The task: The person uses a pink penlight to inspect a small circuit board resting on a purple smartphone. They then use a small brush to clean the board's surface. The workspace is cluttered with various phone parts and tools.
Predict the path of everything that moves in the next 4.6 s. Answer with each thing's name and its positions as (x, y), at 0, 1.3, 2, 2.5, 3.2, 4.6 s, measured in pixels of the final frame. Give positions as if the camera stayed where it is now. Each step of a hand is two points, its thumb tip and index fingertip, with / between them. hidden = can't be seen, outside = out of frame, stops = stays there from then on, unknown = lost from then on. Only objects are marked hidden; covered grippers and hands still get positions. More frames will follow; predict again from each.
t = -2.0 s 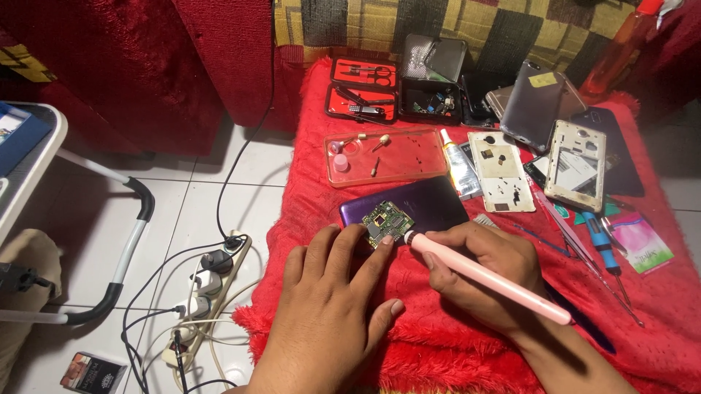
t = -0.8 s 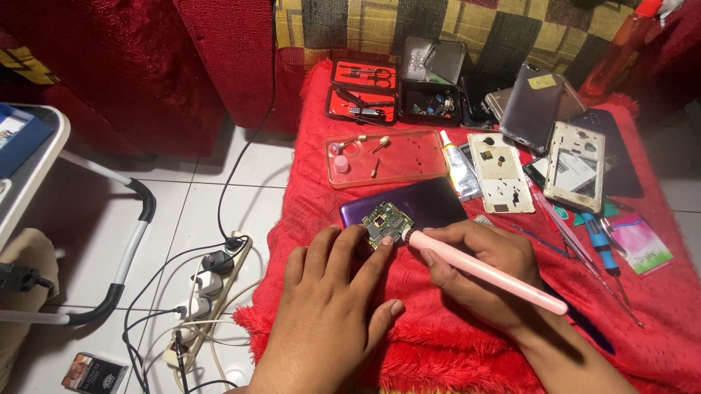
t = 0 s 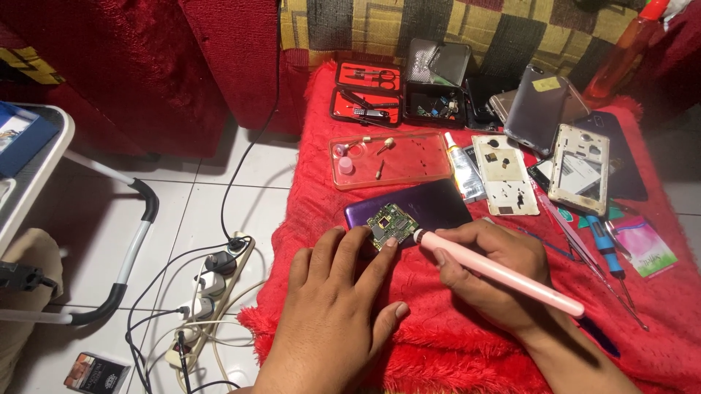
pink pen-shaped tool: (498, 273) (485, 272) (456, 203) (446, 230) (460, 232) (476, 240)
purple-handled toothbrush: (565, 305) (565, 305) (547, 308) (584, 177) (615, 170) (618, 179)
left hand: (408, 307)/(392, 241) (415, 297)/(396, 234) (476, 149)/(479, 141) (460, 169)/(470, 144) (482, 171)/(497, 151) (499, 182)/(511, 150)
right hand: (436, 254)/(436, 239) (456, 260)/(467, 224) (539, 322)/(540, 306) (568, 183)/(558, 181) (620, 175)/(589, 180) (613, 180)/(607, 182)

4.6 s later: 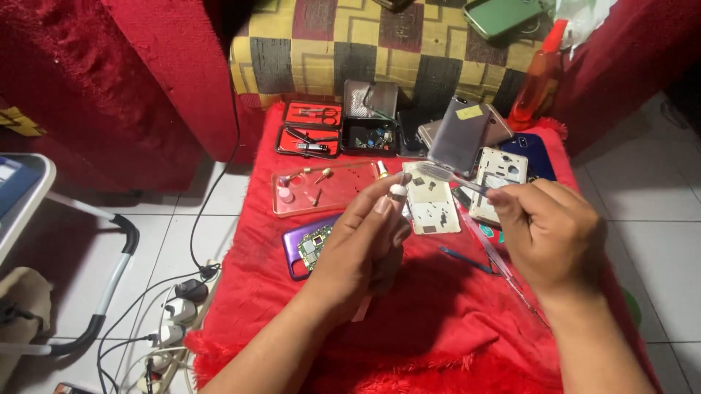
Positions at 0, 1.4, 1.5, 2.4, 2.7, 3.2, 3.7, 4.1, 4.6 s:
pink pen-shaped tool: (378, 253) (265, 200) (275, 202) (358, 216) (360, 223) (363, 215) (363, 215) (355, 211) (305, 235)
purple-handled toothbrush: (493, 195) (445, 211) (463, 205) (458, 206) (453, 225) (456, 207) (457, 205) (466, 199) (442, 304)
left hand: (388, 203)/(408, 174) (320, 172)/(305, 173) (304, 152)/(300, 158) (362, 194)/(357, 234) (370, 198)/(366, 237) (368, 198)/(363, 236) (369, 202)/(383, 234) (352, 196)/(370, 229) (284, 185)/(297, 230)
right hand: (493, 196)/(500, 197) (435, 228)/(455, 231) (447, 219)/(465, 232) (460, 221)/(454, 195) (438, 227)/(429, 198) (456, 222)/(450, 200) (455, 219)/(447, 223) (469, 214)/(462, 186) (460, 250)/(459, 247)

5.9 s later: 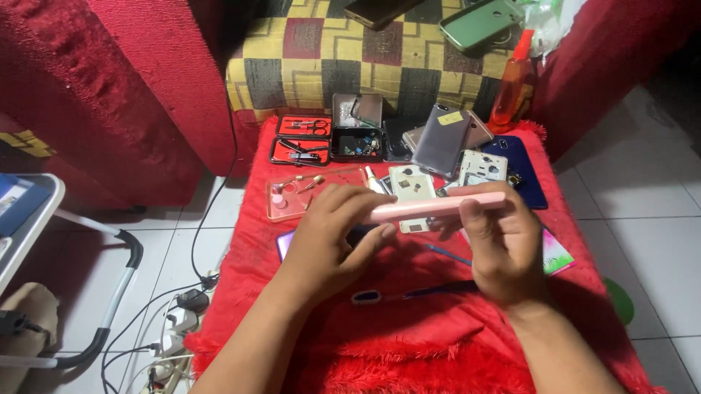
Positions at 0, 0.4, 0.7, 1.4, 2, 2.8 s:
pink pen-shaped tool: (422, 208) (387, 203) (394, 211) (166, 185) (218, 175) (359, 208)
small metal grinding bit: (309, 202) (309, 202) (309, 202) (300, 204) (326, 197) (380, 183)
left hand: (391, 229)/(391, 201) (375, 211)/(360, 209) (385, 224)/(383, 209) (119, 182)/(173, 152) (188, 156)/(244, 154) (365, 208)/(381, 185)
right hand: (467, 206)/(453, 197) (411, 312)/(416, 298) (486, 222)/(500, 237) (319, 198)/(316, 200) (304, 194)/(302, 191) (399, 190)/(405, 179)

